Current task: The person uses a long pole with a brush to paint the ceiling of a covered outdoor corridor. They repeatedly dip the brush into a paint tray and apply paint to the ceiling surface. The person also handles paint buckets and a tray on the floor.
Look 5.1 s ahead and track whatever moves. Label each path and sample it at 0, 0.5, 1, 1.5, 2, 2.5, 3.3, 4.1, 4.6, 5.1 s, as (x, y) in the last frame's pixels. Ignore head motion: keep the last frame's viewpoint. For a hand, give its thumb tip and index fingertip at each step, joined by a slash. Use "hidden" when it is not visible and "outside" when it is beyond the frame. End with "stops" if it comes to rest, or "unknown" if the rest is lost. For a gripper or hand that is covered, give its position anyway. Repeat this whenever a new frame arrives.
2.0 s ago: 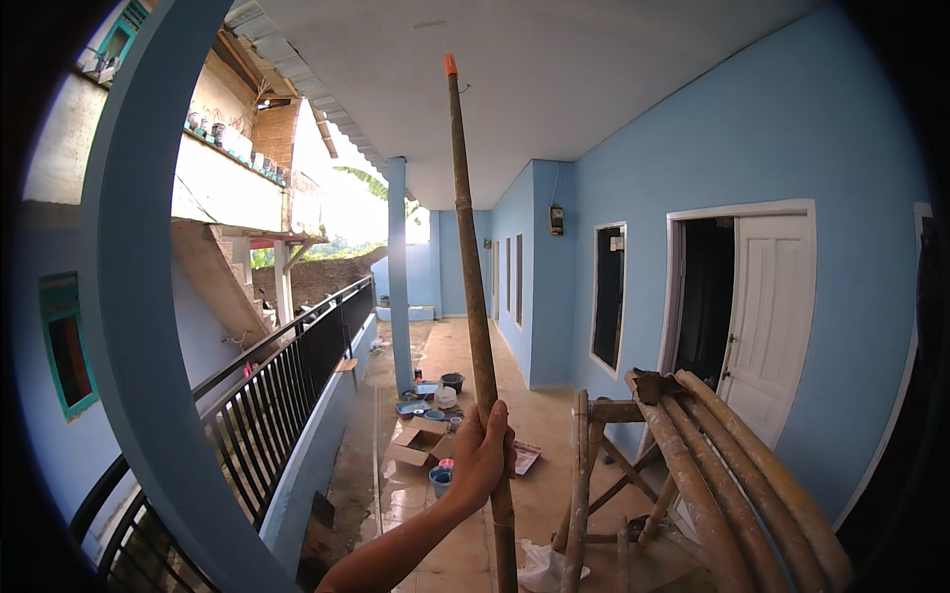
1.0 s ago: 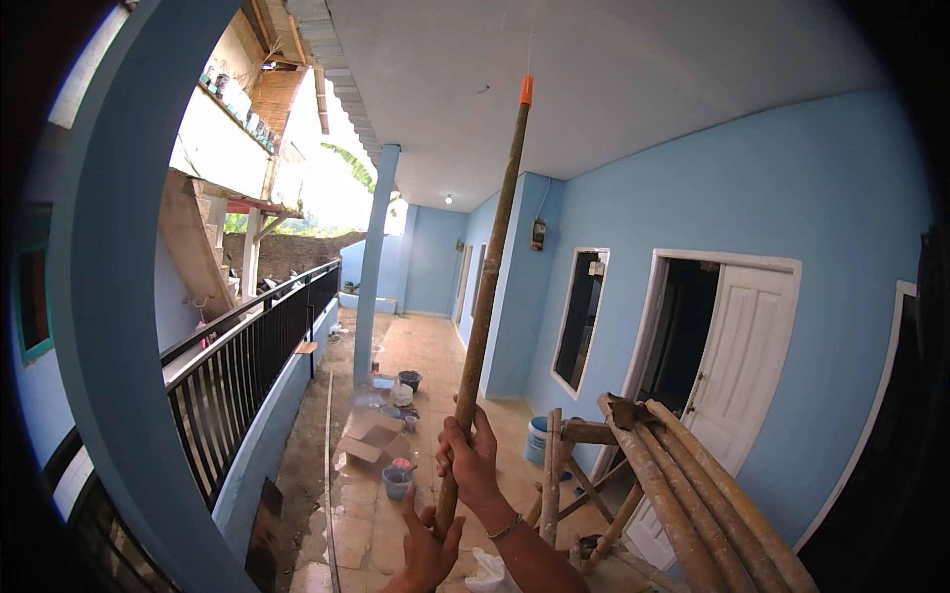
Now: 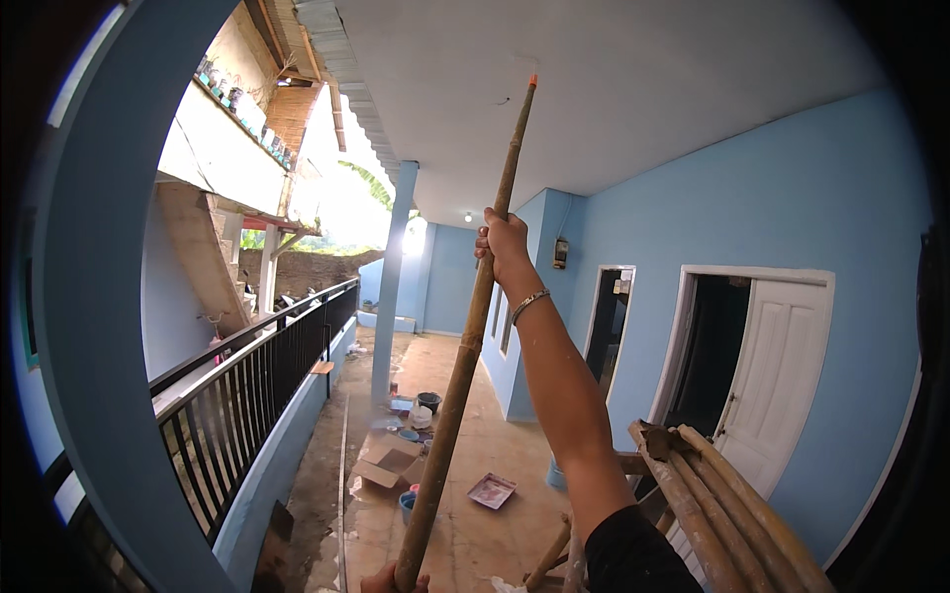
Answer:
long bamboo pole with paint roller: (479, 296) (461, 280) (428, 290) (408, 270) (375, 279) (375, 276) (318, 291) (362, 556) (445, 565) (453, 519)
left hand: (424, 585)/(408, 589) outside outside outside outside (322, 573)/(308, 572) outside unknown
right hand: (486, 208)/(489, 220) (450, 279)/(436, 281) (455, 196)/(447, 210) (402, 248)/(393, 249) (374, 226)/(366, 237) (401, 201)/(394, 211) (351, 198)/(342, 213) (345, 571)/(349, 577) (444, 564)/(438, 576) (460, 522)/(452, 528)

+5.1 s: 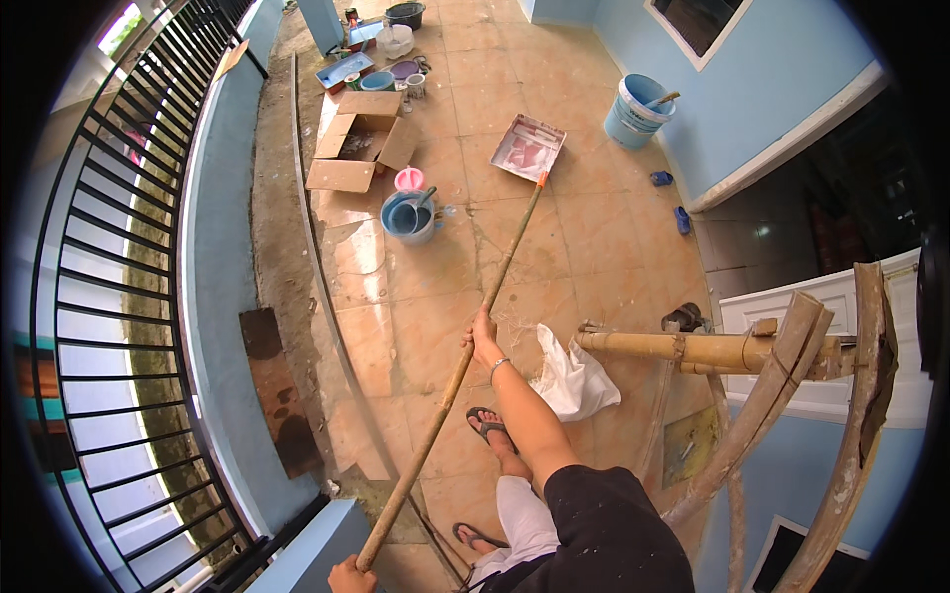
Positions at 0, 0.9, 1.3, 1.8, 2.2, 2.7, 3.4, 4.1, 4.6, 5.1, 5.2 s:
long bamboo pole with paint roller: (473, 341) (488, 344) (490, 344) (474, 333) (469, 338) (473, 363) hidden hidden hidden hidden hidden
left hand: (365, 569)/(362, 563) (390, 585)/(390, 579) (395, 588)/(396, 582) (391, 575)/(391, 569) (387, 586)/(385, 584) outside/(388, 588) outside outside outside unknown
right hand: (486, 304)/(474, 321) (499, 306)/(487, 326) (498, 313)/(490, 332) (483, 295)/(473, 315) (479, 306)/(469, 326) (486, 322)/(476, 345) outside unknown

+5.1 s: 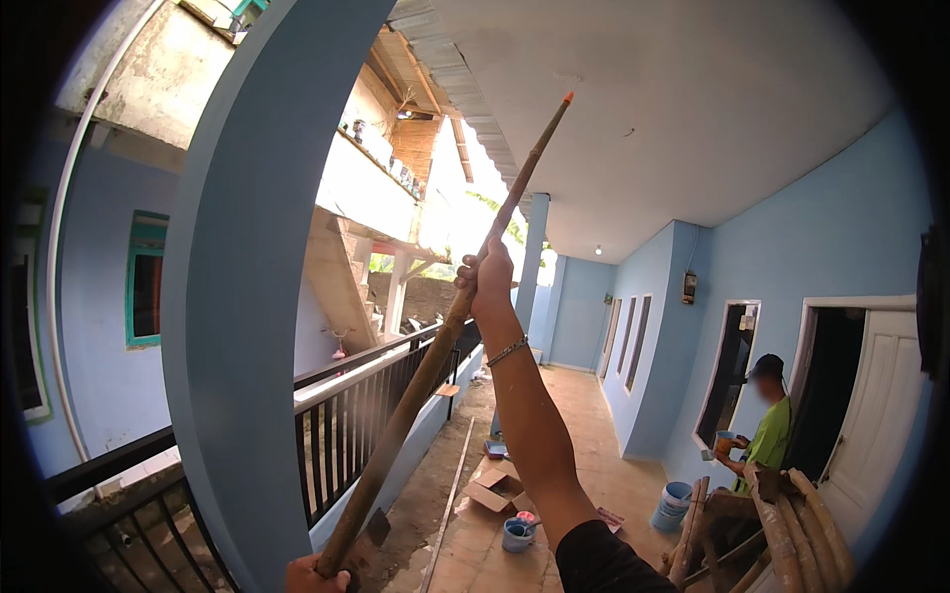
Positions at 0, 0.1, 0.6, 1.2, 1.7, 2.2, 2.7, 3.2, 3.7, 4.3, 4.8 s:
long bamboo pole with paint roller: (462, 307) (465, 311) (433, 299) (377, 319) (352, 306) (399, 299) (476, 325) (478, 316) (479, 335) (509, 324) (465, 325)
left hand: (338, 572)/(334, 567) (348, 560)/(347, 556) outside outside outside (288, 547)/(281, 541) (365, 569)/(360, 568) (368, 541)/(370, 540) outside (409, 536)/(400, 535) outside
right hand: (495, 238)/(483, 244) (501, 236)/(491, 243) (435, 286)/(420, 300) (431, 239)/(418, 252) (383, 259)/(364, 275) (465, 209)/(452, 219) (513, 257)/(502, 265) (516, 248)/(506, 256) (507, 282)/(492, 281) (538, 262)/(529, 270) (452, 337)/(440, 328)

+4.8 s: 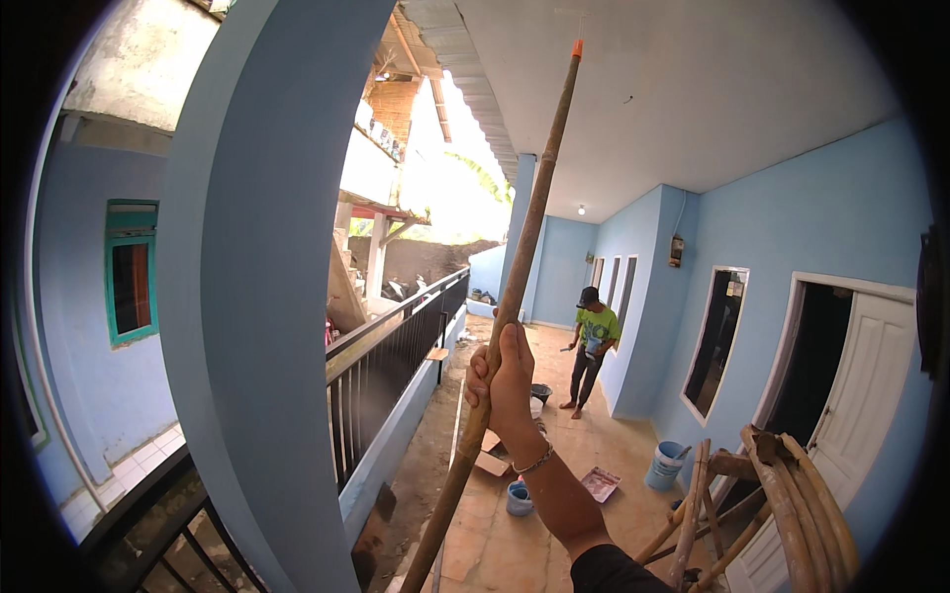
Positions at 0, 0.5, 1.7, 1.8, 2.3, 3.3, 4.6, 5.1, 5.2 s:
long bamboo pole with paint roller: (511, 304) (412, 294) (319, 374) (305, 388) (331, 328) (419, 295) (462, 290) (449, 358) (466, 387)
left hand: outside outside outside outside outside (342, 592)/(335, 591) (392, 537)/(390, 531) outside outside
right hand: (512, 322)/(492, 310) (419, 271)/(396, 286) (368, 275)/(347, 288) (343, 290)/(323, 303) (310, 320)/(296, 317) (440, 239)/(425, 248) (486, 215)/(470, 218) (379, 480)/(354, 449) (379, 532)/(360, 513)

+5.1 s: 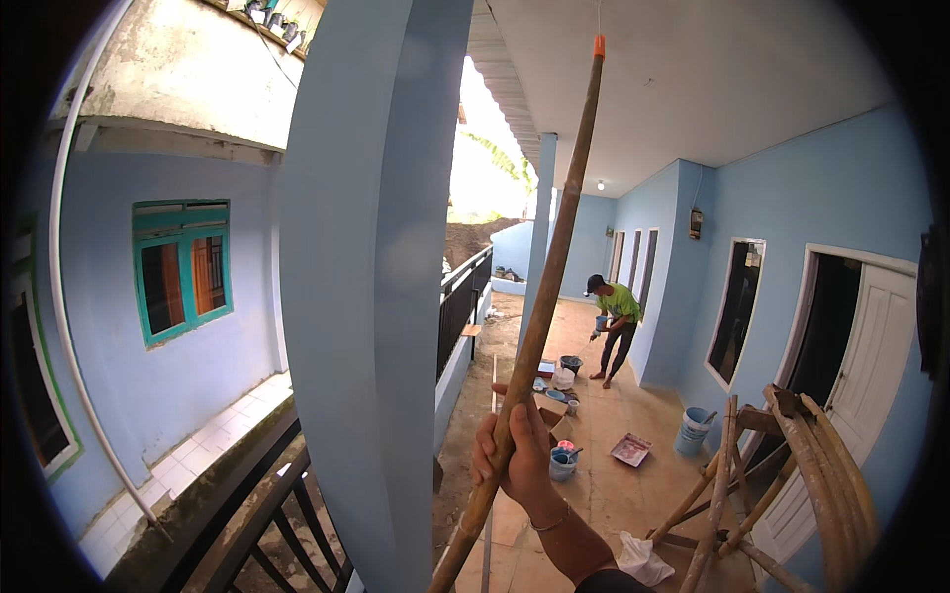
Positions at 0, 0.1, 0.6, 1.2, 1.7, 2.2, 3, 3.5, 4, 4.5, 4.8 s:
long bamboo pole with paint roller: (543, 311) (557, 336) (567, 541) (599, 533) (602, 497) (606, 474) (605, 461) (610, 452) (633, 458) (634, 469) (643, 466)
left hand: outside outside outside outside (525, 584)/(523, 589) (530, 523)/(528, 530) (573, 492)/(571, 504) (590, 483)/(582, 490) (633, 490)/(626, 501) (636, 503)/(626, 512) (653, 499)/(642, 513)
right hand: (525, 403)/(494, 385) (515, 456)/(491, 446) (523, 580)/(524, 591) (566, 557)/(568, 562) (587, 507)/(584, 516) (598, 479)/(594, 488) (598, 464)/(600, 471) (597, 464)/(599, 470) (626, 470)/(623, 472) (627, 478)/(625, 481) (635, 480)/(633, 482)

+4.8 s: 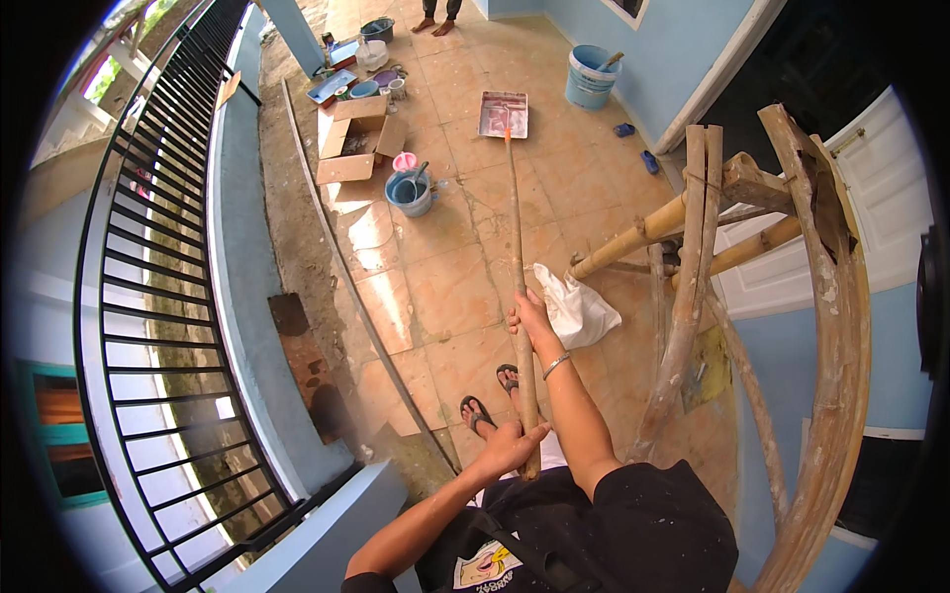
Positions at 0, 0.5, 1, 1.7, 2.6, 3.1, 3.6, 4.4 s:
long bamboo pole with paint roller: (520, 282) (536, 272) (501, 280) (507, 290) (532, 357) (528, 301) (538, 361) (619, 33)
left hand: (547, 425)/(534, 441) (519, 402)/(521, 416) (431, 442)/(437, 448) (402, 447)/(408, 452) (410, 443)/(412, 448) (389, 455)/(391, 459) (437, 437)/(439, 442) (571, 503)/(563, 491)
right hand: (516, 290)/(514, 286) (532, 292)/(530, 282) (497, 293)/(495, 288) (506, 311)/(503, 306) (535, 417)/(537, 397) (528, 329)/(527, 321) (537, 430)/(543, 407) (590, 426)/(595, 393)

